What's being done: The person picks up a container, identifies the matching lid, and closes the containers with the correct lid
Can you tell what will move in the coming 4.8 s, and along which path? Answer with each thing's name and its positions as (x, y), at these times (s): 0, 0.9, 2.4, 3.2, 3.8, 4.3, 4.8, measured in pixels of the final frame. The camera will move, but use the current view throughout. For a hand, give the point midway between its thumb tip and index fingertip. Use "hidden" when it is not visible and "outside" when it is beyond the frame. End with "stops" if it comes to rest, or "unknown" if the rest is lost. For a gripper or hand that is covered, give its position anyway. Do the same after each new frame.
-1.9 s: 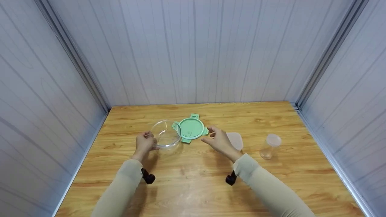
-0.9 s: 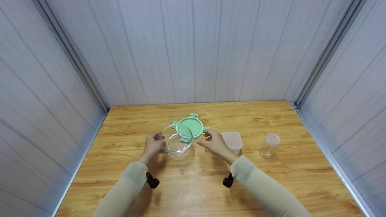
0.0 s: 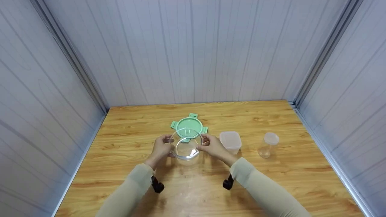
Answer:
round clear glass bowl: (186, 145) (192, 153) (206, 163) stops
left hand: (171, 141) (177, 149) (191, 159) (193, 161) (192, 160) (192, 160) (189, 150)
right hand: (197, 141) (204, 150) (218, 161) (221, 164) stops

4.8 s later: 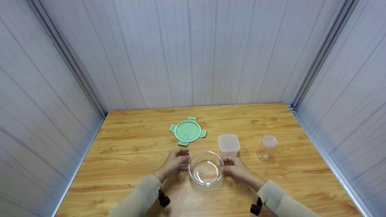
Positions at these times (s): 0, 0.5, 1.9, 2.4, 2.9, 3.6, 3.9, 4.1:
round green lid with four flaps: (188, 131) (188, 131) (188, 131) (188, 131) (187, 130) (186, 132) (184, 136) (182, 138)
left hand: (187, 153) (181, 143) (177, 141) (176, 142) (180, 142) (177, 146) (173, 147) (170, 147)

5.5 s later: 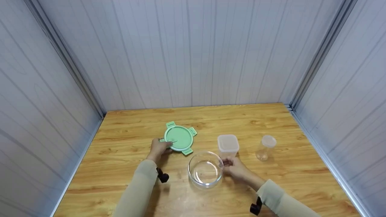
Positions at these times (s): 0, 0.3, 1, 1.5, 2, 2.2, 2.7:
round green lid with four flaps: (179, 138) (179, 139) (177, 138) (174, 135) (173, 129) (173, 128) (176, 125)
left hand: (167, 140) (166, 139) (165, 138) (162, 134) (160, 131) (161, 129) (164, 129)

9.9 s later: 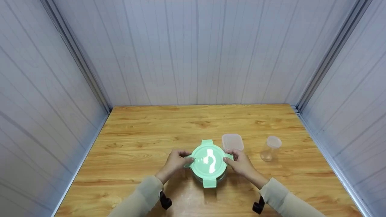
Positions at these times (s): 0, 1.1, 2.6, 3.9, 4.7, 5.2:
left hand: (191, 157) (193, 159) (206, 154) (205, 155) (204, 154) (201, 155)
right hand: (222, 155) (223, 160) (225, 162) (223, 163) (221, 164) (218, 161)

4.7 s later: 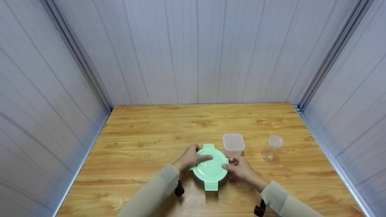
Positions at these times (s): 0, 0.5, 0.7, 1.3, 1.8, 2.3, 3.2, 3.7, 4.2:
left hand: (205, 154) (202, 154) (202, 154) (197, 152) (192, 159) (188, 163) (186, 164) (192, 166) (191, 165)
right hand: (222, 164) (219, 161) (216, 159) (208, 154) stops

